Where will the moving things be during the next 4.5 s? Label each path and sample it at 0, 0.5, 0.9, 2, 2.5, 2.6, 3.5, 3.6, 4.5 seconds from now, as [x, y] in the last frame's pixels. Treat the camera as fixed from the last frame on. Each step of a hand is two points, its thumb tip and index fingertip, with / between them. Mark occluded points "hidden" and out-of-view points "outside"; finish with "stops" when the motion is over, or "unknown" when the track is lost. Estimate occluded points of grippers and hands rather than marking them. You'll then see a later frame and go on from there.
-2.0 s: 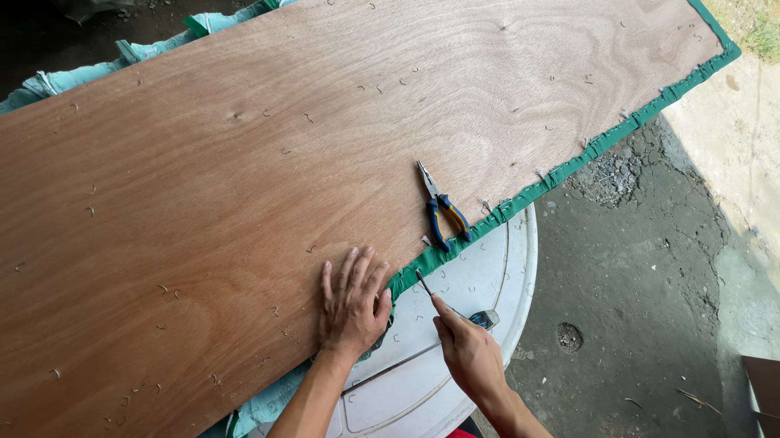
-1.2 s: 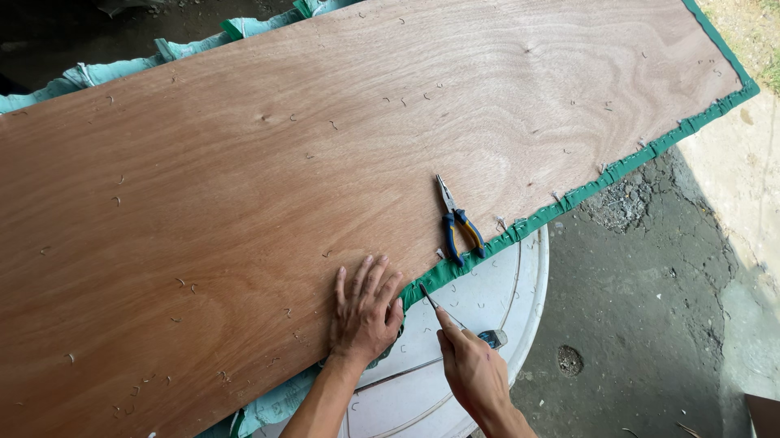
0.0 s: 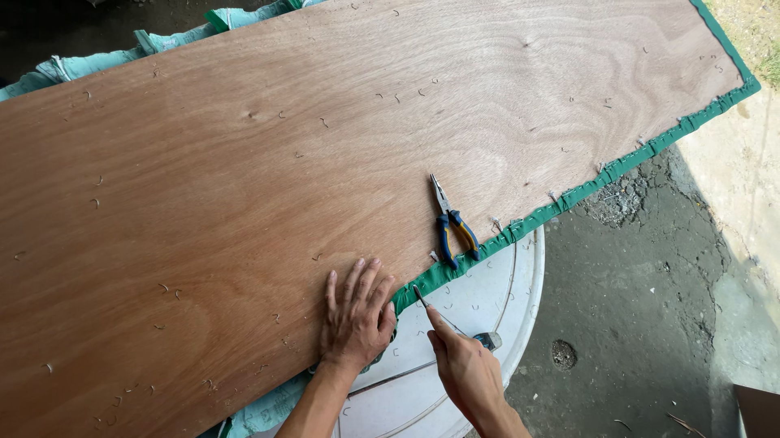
small screwdriver with thin bent dark shaft: [428, 309] [424, 312] [423, 311] [425, 311] [428, 325] [436, 330] [442, 293] stops
right hand: [432, 335]/[429, 307] [426, 343]/[426, 311] [428, 337]/[423, 310] [427, 338]/[425, 308] [434, 333]/[437, 307] [439, 341]/[437, 320] [460, 310]/[445, 297] [451, 311]/[443, 298] [448, 322]/[442, 289]

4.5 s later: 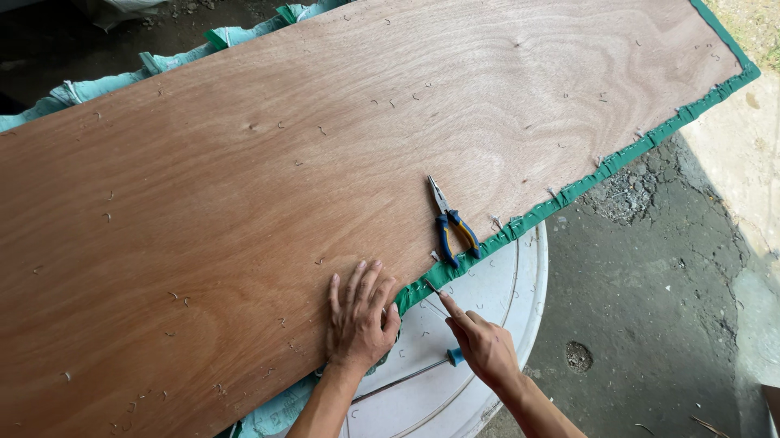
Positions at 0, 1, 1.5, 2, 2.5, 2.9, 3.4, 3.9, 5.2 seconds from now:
needle-nose pliers with blue and yellow handles: [447, 215] [447, 215] [447, 215] [463, 229] [443, 332] [438, 332] [439, 329] [429, 354] [432, 341]
small screwdriver with thin bent dark shaft: [440, 294] [435, 329] [381, 286] [359, 266] stops
left hand: [393, 306]/[390, 278] [391, 307]/[388, 279] [382, 293]/[366, 265] [368, 288]/[359, 266] [372, 288]/[361, 266] [374, 290]/[362, 266] [376, 290]/[363, 266] stops
right hand: [449, 323]/[442, 290] [443, 337]/[432, 323] [422, 273]/[425, 245] [459, 250]/[474, 248] [451, 366]/[435, 346] [447, 367]/[430, 344] [431, 341]/[424, 342] [423, 375]/[409, 354] [428, 371]/[416, 356]

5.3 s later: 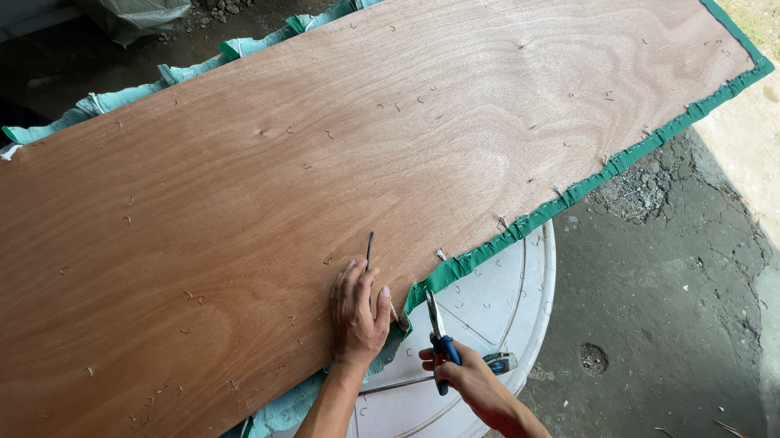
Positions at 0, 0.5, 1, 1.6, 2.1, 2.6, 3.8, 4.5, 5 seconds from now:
needle-nose pliers with blue and yellow handles: [441, 342] [446, 332] [434, 336] [429, 336] [467, 321] [489, 297] [459, 211] [462, 196] [462, 196]
small screwdriver with thin bent dark shaft: [368, 264] [368, 265] [367, 263] [366, 263] [366, 264] [366, 266] [378, 349] [417, 312] [504, 310]
left hand: [387, 290]/[375, 268] [385, 289]/[374, 267] [385, 289]/[374, 267] [384, 288]/[373, 267] [385, 290]/[374, 268] [385, 290]/[379, 268] [408, 370]/[397, 345] [437, 330]/[426, 328] [518, 315]/[518, 309]
right hand: [439, 372]/[426, 359] [450, 356]/[452, 316] [436, 360]/[416, 337] [429, 354]/[433, 321] [463, 341]/[457, 310] [480, 317]/[480, 288] [459, 233]/[462, 198] [511, 241]/[506, 216] [524, 339]/[510, 332]

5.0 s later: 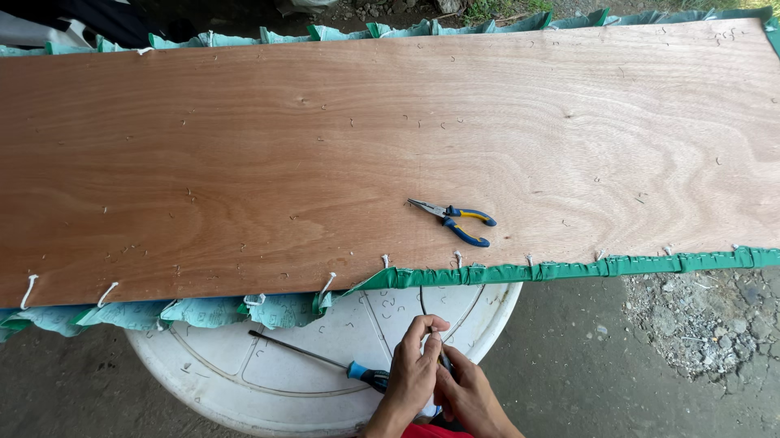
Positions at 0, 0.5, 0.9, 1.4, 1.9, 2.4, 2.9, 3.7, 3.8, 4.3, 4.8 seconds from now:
small screwdriver with thin bent dark shaft: [429, 326] [483, 303] [474, 295] [455, 288] [459, 285] [466, 296] [481, 287] [482, 281] [483, 282] [481, 283] [483, 291]
left hand: [434, 333]/[442, 331] [377, 255]/[372, 231] [345, 232]/[332, 199] [345, 232]/[332, 200] [346, 230]/[332, 199] [346, 233]/[332, 201] [346, 232]/[333, 201] [350, 236]/[337, 202] stops
right hand: [433, 360]/[431, 352] [489, 326]/[488, 299] [480, 314]/[479, 296] [453, 321]/[460, 289] [462, 321]/[464, 292] [473, 320]/[469, 304] [487, 314]/[487, 292] [478, 313]/[486, 285] [483, 314]/[488, 287] [483, 314]/[493, 290] [481, 318]/[494, 296]

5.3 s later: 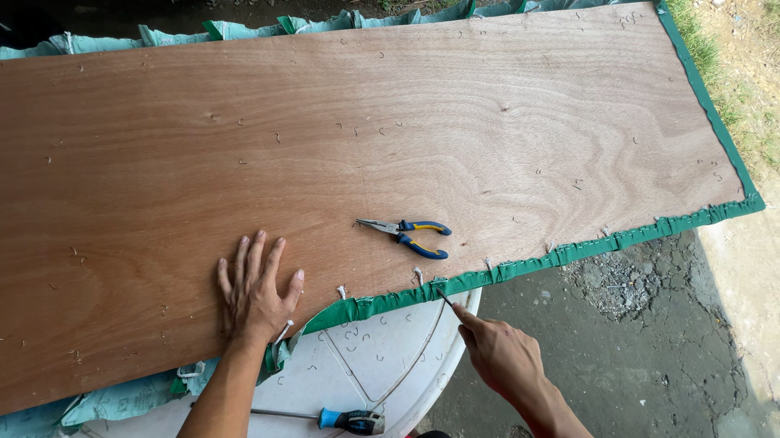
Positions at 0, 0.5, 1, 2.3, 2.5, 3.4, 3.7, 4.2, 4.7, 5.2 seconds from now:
small screwdriver with thin bent dark shaft: [451, 304] [448, 297] [444, 305] [419, 321] [418, 320] [416, 311] [413, 314] [414, 311] [402, 320] [401, 317]
right hand: [464, 330]/[458, 310] [455, 315]/[452, 302] [450, 335]/[451, 306] [424, 353]/[425, 321] [427, 357]/[427, 325] [432, 329]/[425, 313] [410, 351]/[415, 314] [422, 340]/[422, 312] [409, 350]/[410, 322] [410, 348]/[409, 321]

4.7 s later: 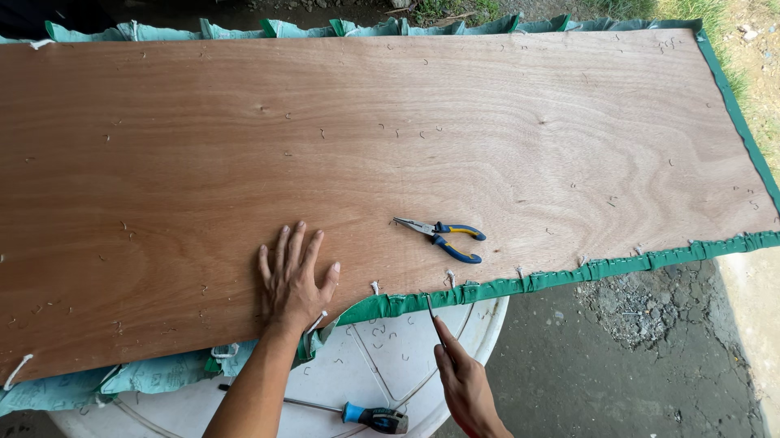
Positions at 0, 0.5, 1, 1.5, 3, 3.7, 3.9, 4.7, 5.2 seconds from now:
small screwdriver with thin bent dark shaft: [434, 320] [437, 316] [432, 316] [430, 311] [428, 314] [425, 317] [426, 314] [415, 321] [415, 313]
right hand: [440, 350]/[441, 323] [446, 347]/[443, 321] [427, 346]/[432, 313] [429, 338]/[434, 305] [441, 337]/[437, 320] [431, 351]/[431, 318] [438, 347]/[435, 319] [427, 350]/[423, 322] [428, 331]/[423, 317]

